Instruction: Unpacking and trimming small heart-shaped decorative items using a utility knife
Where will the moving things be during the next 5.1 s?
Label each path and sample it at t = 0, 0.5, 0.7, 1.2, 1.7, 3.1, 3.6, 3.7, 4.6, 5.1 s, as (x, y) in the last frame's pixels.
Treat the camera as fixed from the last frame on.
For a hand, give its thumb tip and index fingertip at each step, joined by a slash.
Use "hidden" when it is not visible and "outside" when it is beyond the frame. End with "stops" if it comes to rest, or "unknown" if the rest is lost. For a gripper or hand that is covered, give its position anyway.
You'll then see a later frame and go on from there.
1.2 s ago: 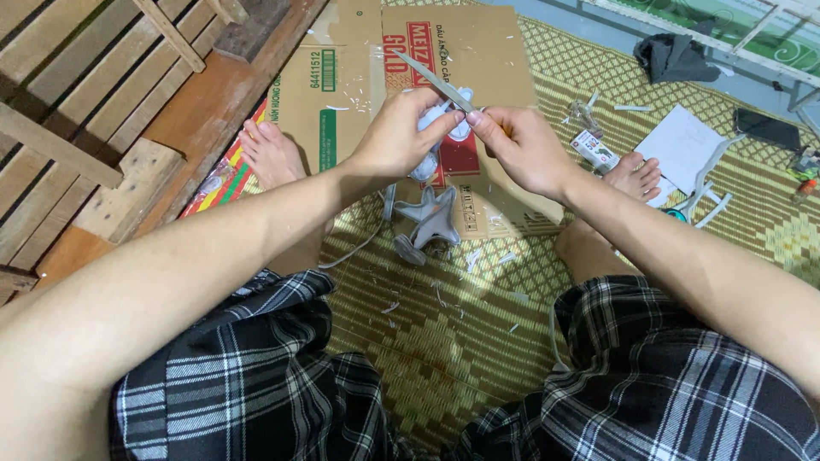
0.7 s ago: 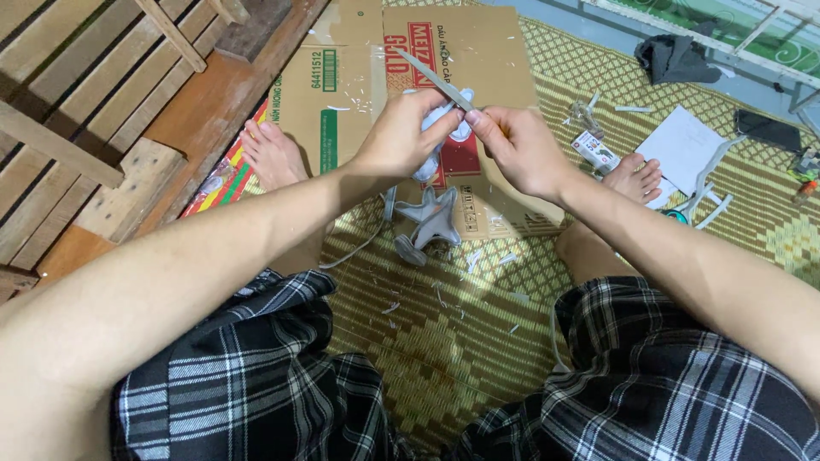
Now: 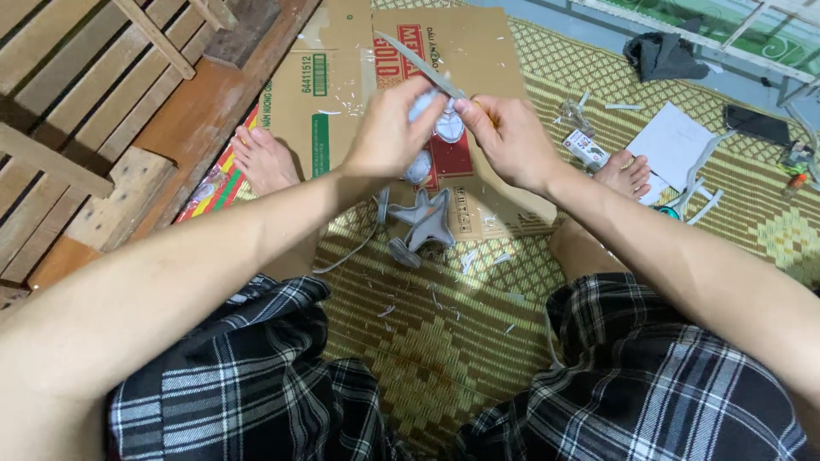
yellow-handled knife: (443, 85) (443, 86) (447, 93) (457, 98) (506, 70) (455, 96) (455, 98) (453, 99) (445, 101) (452, 104)
left hand: (440, 101)/(449, 83) (436, 97)/(450, 86) (437, 104)/(442, 95) (446, 106)/(442, 107) (452, 119)/(450, 113) (433, 116)/(427, 116) (433, 117)/(427, 118) (434, 117)/(425, 117) (427, 115)/(420, 107) (436, 115)/(436, 112)
right hand: (461, 104)/(477, 143) (461, 107)/(480, 144) (466, 112)/(485, 147) (477, 112)/(488, 153) (482, 106)/(499, 118) (477, 111)/(488, 152) (474, 112)/(486, 155) (474, 114)/(487, 155) (467, 122)/(488, 143) (462, 118)/(477, 140)

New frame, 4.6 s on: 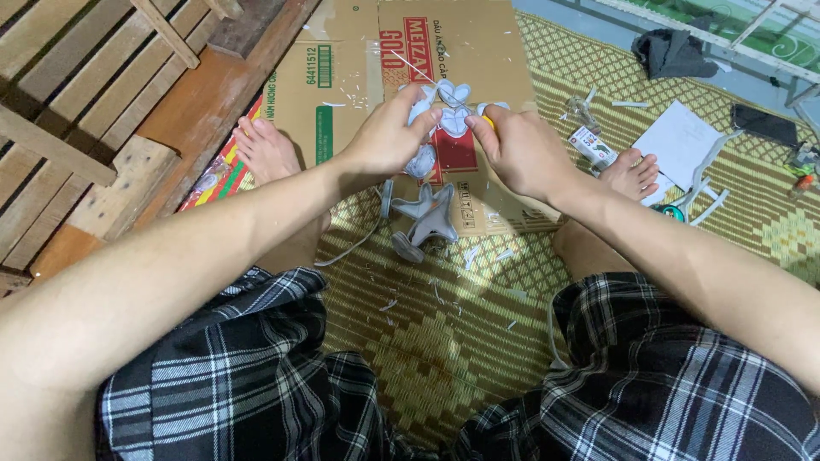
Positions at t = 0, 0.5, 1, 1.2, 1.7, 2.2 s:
yellow-handled knife: (451, 97) (459, 101) (489, 97) stops
small grey fabric heart with strip: (422, 105) (424, 112) (387, 95) stops
left hand: (433, 111)/(426, 103) (443, 112)/(442, 108) (399, 101)/(402, 91) stops
right hand: (473, 119)/(494, 140) (469, 115)/(483, 137) (496, 111)/(520, 107) (504, 110)/(528, 104) stops

